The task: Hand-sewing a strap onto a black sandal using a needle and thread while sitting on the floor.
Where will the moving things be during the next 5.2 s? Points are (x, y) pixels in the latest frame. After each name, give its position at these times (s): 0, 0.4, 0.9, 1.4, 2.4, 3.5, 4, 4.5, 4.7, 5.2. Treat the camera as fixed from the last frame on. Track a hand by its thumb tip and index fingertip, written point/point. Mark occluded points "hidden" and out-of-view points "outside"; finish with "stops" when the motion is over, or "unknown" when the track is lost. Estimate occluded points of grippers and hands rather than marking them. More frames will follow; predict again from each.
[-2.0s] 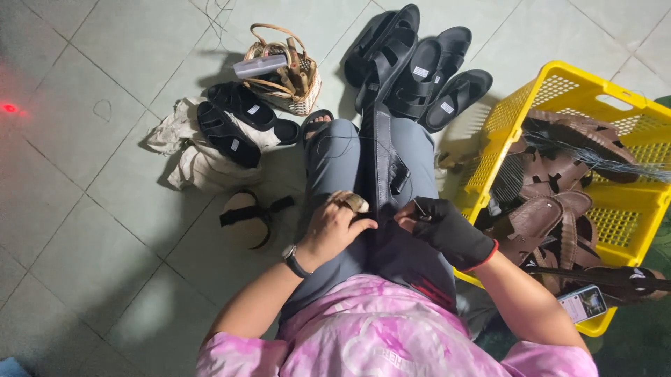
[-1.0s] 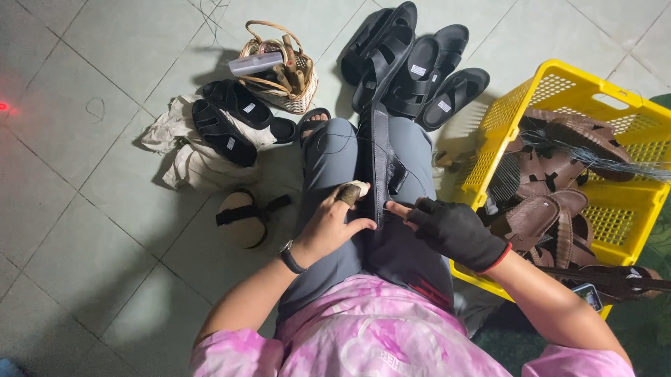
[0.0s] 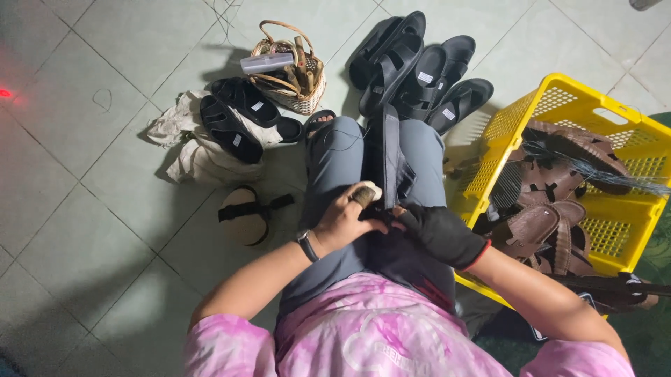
black sandal: (390, 168) (392, 173) (392, 175) (394, 174) (391, 179) (391, 176) (389, 179) (389, 190) stops
sewing awl: (398, 215) (403, 223) (403, 225) (420, 233) (411, 232) (424, 228) (415, 221) (458, 252) (496, 301) (622, 347)
black thread: (362, 149) (356, 148) (357, 150) (371, 166) (401, 203) (374, 212) (385, 217) (361, 210) (416, 229) (416, 229)
left hand: (390, 232)/(376, 195) (385, 237)/(364, 224) (383, 234)/(380, 218) (394, 233)/(385, 239) (391, 247)/(373, 248) (338, 183)/(360, 199) (384, 233)/(358, 216) (327, 182)/(325, 175) (367, 200)/(358, 164) (377, 196)/(371, 174)
right hand: (403, 231)/(393, 205) (414, 238)/(405, 214) (416, 240)/(403, 223) (439, 256)/(435, 247) (414, 243)/(414, 228) (408, 240)/(404, 231) (395, 230)/(393, 226) (462, 279)/(449, 253) (489, 329)/(488, 306) (595, 331)/(612, 328)

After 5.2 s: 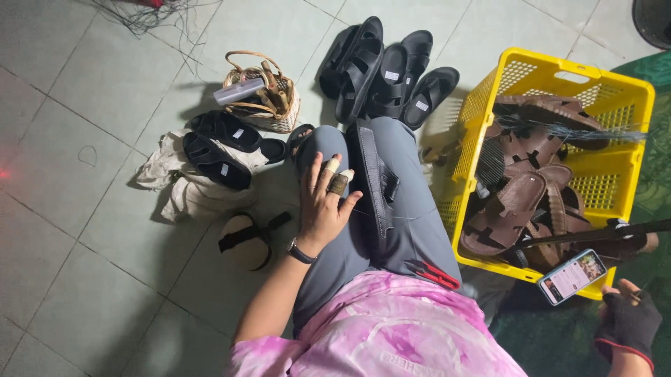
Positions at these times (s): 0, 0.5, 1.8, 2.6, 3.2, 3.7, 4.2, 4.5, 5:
black sandal: (374, 186) (374, 186) (374, 186) (369, 175) (367, 174) (366, 174) (368, 173) (373, 173) (368, 186)
sewing awl: (632, 295) hidden hidden (391, 217) (385, 211) (384, 212) (380, 215) (390, 215) (383, 237)
black thread: (407, 218) hidden hidden hidden hidden hidden hidden hidden (369, 237)
left hand: (361, 193)/(352, 173) (364, 197)/(358, 183) (370, 186)/(364, 172) (385, 233)/(361, 196) (383, 232)/(358, 193) (381, 234)/(357, 195) (379, 228)/(357, 198) (388, 238)/(363, 192) (370, 255)/(362, 257)
right hand: (603, 285)/(619, 279) (614, 306)/(623, 291) (585, 290)/(587, 281) (409, 231)/(393, 208) (399, 223)/(376, 205) (401, 223)/(376, 208) (397, 224)/(378, 211) (401, 228)/(394, 210) (393, 250)/(383, 237)

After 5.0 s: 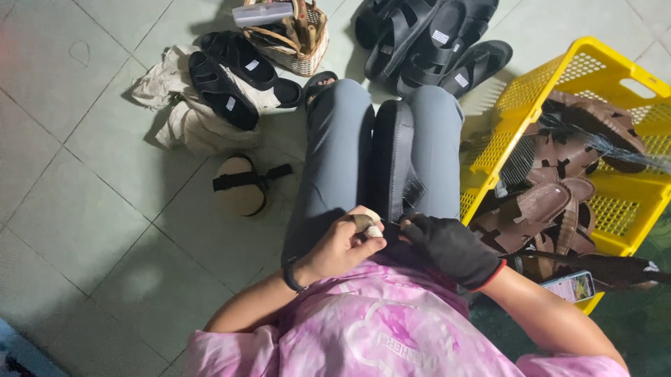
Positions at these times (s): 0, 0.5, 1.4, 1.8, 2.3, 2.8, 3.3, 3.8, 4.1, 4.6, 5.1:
sewing awl: (401, 224) (397, 217) (413, 224) (414, 226) (497, 171) (420, 231) (415, 215) (406, 217) (406, 217) (408, 217) (400, 211)
black thread: (386, 222) (384, 215) (392, 222) (392, 224) (405, 214) (398, 218) (380, 214) (375, 212) hidden hidden hidden
left hand: (386, 242)/(376, 242) (376, 222)/(374, 202) (386, 241)/(382, 245) (380, 236)/(375, 243) (387, 236)/(356, 226) (353, 196)/(378, 213) (384, 226)/(357, 210) (376, 225)/(369, 178) (392, 233)/(384, 184) (396, 229)/(385, 186) (389, 227)/(367, 207)
right hand: (407, 240)/(401, 224) (404, 241)/(398, 209) (421, 239)/(416, 225) (425, 238)/(422, 229) (496, 207)/(498, 168) (415, 242)/(407, 232) (401, 226)/(398, 220) (418, 232)/(405, 209) (418, 230)/(401, 209) (430, 236)/(406, 210) (409, 234)/(414, 214)

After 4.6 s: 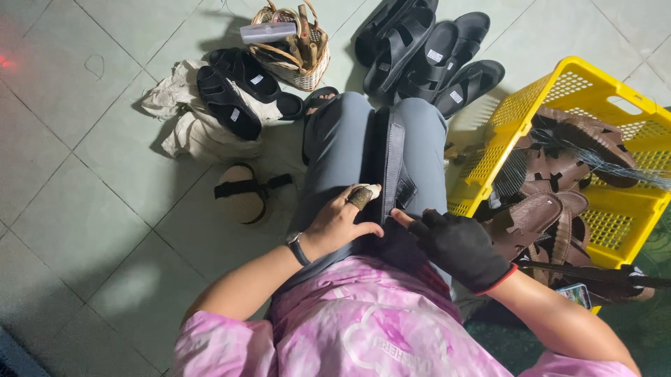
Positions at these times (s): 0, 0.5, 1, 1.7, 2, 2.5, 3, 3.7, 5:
sewing awl: (401, 220) (393, 214) (391, 215) (405, 240) (453, 222) (400, 230) (426, 194) (420, 216) (399, 215)
black thread: hidden hidden (378, 211) (402, 224) (418, 223) (384, 226) (409, 197) (404, 193) hidden
left hand: (388, 231)/(378, 189) (382, 229)/(361, 210) (376, 222)/(375, 203) (381, 231)/(372, 243) (380, 239)/(376, 245) (378, 238)/(367, 245) (382, 233)/(356, 223) (377, 224)/(366, 209) (386, 232)/(378, 185)
right hand: (421, 239)/(398, 213) (401, 237)/(406, 217) (402, 234)/(394, 220) (418, 262)/(406, 245) (451, 245)/(451, 234) (417, 246)/(404, 229) (421, 220)/(419, 187) (403, 225)/(397, 218) (417, 232)/(395, 211)

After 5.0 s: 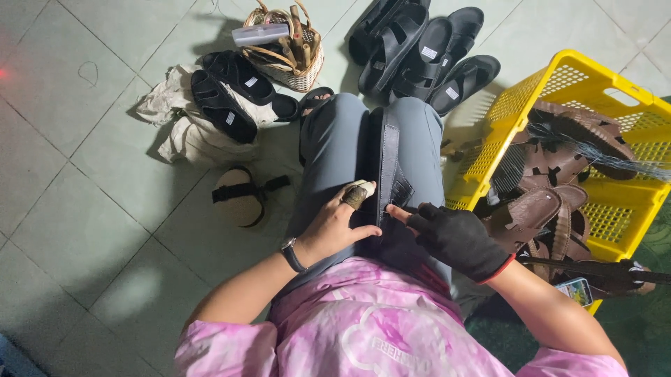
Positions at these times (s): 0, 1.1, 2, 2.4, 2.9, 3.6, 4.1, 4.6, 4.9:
sewing awl: (396, 215) (392, 211) (389, 214) (392, 215) (404, 226) (401, 222) (405, 221) (589, 127) (430, 195)
black thread: hidden (379, 206) (374, 209) (375, 213) (394, 224) (381, 219) (384, 219) (413, 223) (407, 196)
left hand: (384, 232)/(375, 185) (373, 210)/(375, 200) (371, 217)/(367, 193) (370, 217)/(365, 196) (384, 221)/(374, 229) (385, 229)/(375, 235) (385, 226)/(375, 232) (389, 243)/(370, 216) (377, 234)/(356, 230)
right hand: (415, 231)/(392, 211) (400, 232)/(395, 209) (398, 227)/(387, 202) (407, 230)/(395, 209) (417, 243)/(412, 225) (409, 236)/(412, 227) (417, 236)/(410, 221) (574, 147)/(585, 142) (436, 223)/(426, 189)

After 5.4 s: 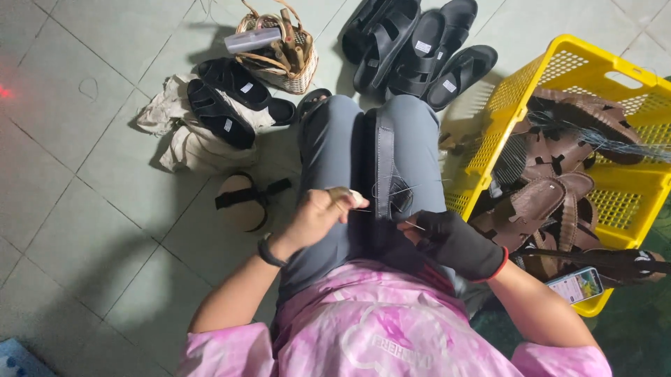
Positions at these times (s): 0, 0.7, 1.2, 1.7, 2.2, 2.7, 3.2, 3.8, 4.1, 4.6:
sewing awl: (413, 225) (549, 141) (398, 211) (397, 210) (393, 210) (390, 209) (406, 209) (403, 221) (580, 115) (412, 221)
black thread: (386, 196) (338, 198) hidden hidden hidden (375, 205) (393, 211) (381, 219) (412, 221) (389, 216)
left hand: (357, 198)/(363, 210) (287, 171)/(279, 157) (389, 231)/(371, 173) (384, 232)/(374, 178) (390, 230)/(374, 174) (366, 207)/(368, 196) (392, 222)/(379, 194) (386, 232)/(372, 242) (388, 233)/(368, 227) (377, 205)/(380, 221)
right hand: (406, 231)/(400, 227) (517, 168)/(538, 144) (408, 224)/(394, 204) (412, 224)/(392, 204) (402, 224)/(391, 200) (395, 227)/(389, 201) (435, 235)/(420, 210) (419, 239)/(409, 223) (570, 139)/(585, 148) (418, 230)/(409, 205)

